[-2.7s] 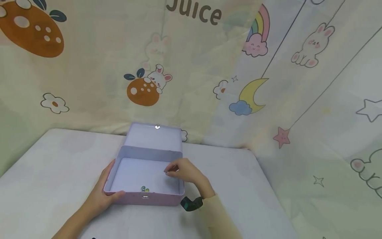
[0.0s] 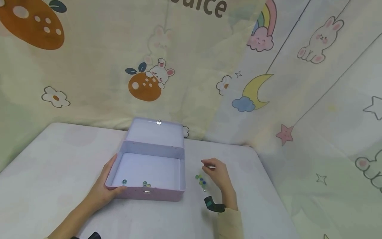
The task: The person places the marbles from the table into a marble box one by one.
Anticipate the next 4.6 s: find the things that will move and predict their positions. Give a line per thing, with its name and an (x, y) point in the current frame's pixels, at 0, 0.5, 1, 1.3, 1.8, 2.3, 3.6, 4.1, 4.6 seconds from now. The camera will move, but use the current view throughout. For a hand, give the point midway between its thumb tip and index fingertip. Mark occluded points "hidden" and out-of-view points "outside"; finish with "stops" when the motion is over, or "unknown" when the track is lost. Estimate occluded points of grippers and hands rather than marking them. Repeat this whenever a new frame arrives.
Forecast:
yellow-green glass marble: (200, 175) (200, 175) (200, 175) (200, 176) (201, 176) (201, 174) (176, 151) (161, 162) (159, 169)
right hand: (203, 166) (200, 173) (199, 175) (199, 176) (201, 175) (202, 173) (178, 151) (161, 162) (159, 170)

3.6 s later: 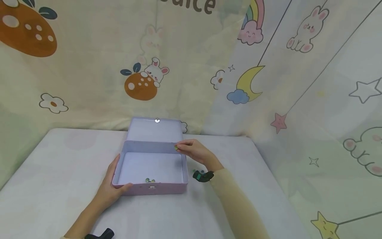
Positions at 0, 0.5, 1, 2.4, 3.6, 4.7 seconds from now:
yellow-green glass marble: (176, 147) (162, 159) (160, 165) (136, 176) hidden hidden
clear glass marble: hidden hidden hidden hidden (209, 174) (202, 158)
right hand: (178, 147) (162, 158) (161, 166) (204, 165) (211, 176) (204, 158)

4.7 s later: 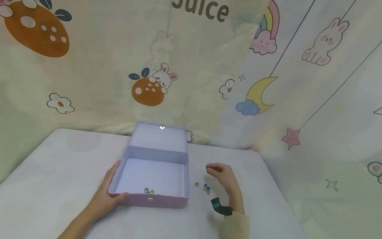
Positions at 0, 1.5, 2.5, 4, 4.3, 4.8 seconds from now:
clear glass marble: (207, 169) (175, 167) (163, 190) hidden hidden hidden
green glass marble: (208, 192) (208, 192) (208, 192) (210, 191) (213, 187) (213, 178)
right hand: (209, 169) (175, 169) (163, 189) (211, 187) (215, 185) (215, 181)

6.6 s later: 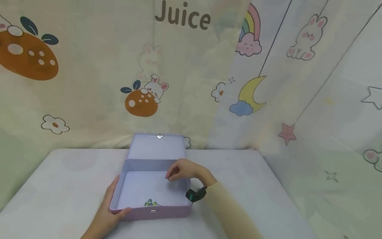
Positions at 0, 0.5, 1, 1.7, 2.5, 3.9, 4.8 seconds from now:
green glass marble: (167, 178) (165, 184) (161, 185) (138, 197) hidden hidden hidden
dark blue glass marble: (211, 192) (211, 192) (211, 192) (211, 192) (212, 189) (212, 184) (200, 174)
right hand: (169, 180) (167, 187) (164, 186) (206, 178) (213, 191) (214, 187) (201, 175)

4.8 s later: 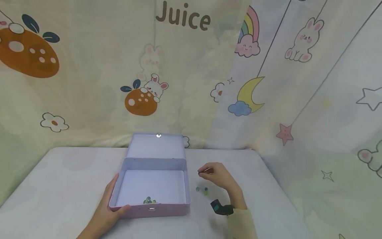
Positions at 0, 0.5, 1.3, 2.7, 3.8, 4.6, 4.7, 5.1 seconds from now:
dark blue glass marble: (199, 173) (171, 172) (158, 182) (138, 184) hidden hidden hidden hidden
blue glass marble: (206, 189) (206, 189) (206, 189) (206, 189) (204, 189) (203, 182) (202, 179) (182, 174)
right hand: (200, 175) (174, 175) (161, 184) (200, 167) (205, 188) (205, 185) (204, 181) (184, 174)

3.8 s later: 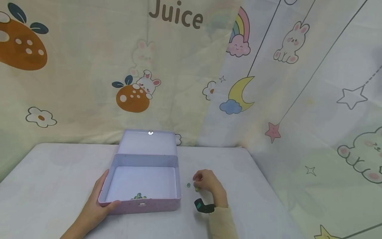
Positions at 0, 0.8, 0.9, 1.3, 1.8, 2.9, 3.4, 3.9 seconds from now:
blue glass marble: (195, 185) (194, 177) (193, 174) (173, 168) (156, 170) (138, 180) stops
right hand: (196, 184) (196, 181) (195, 177) (176, 170) (161, 173) (177, 162) (197, 182) (198, 190)

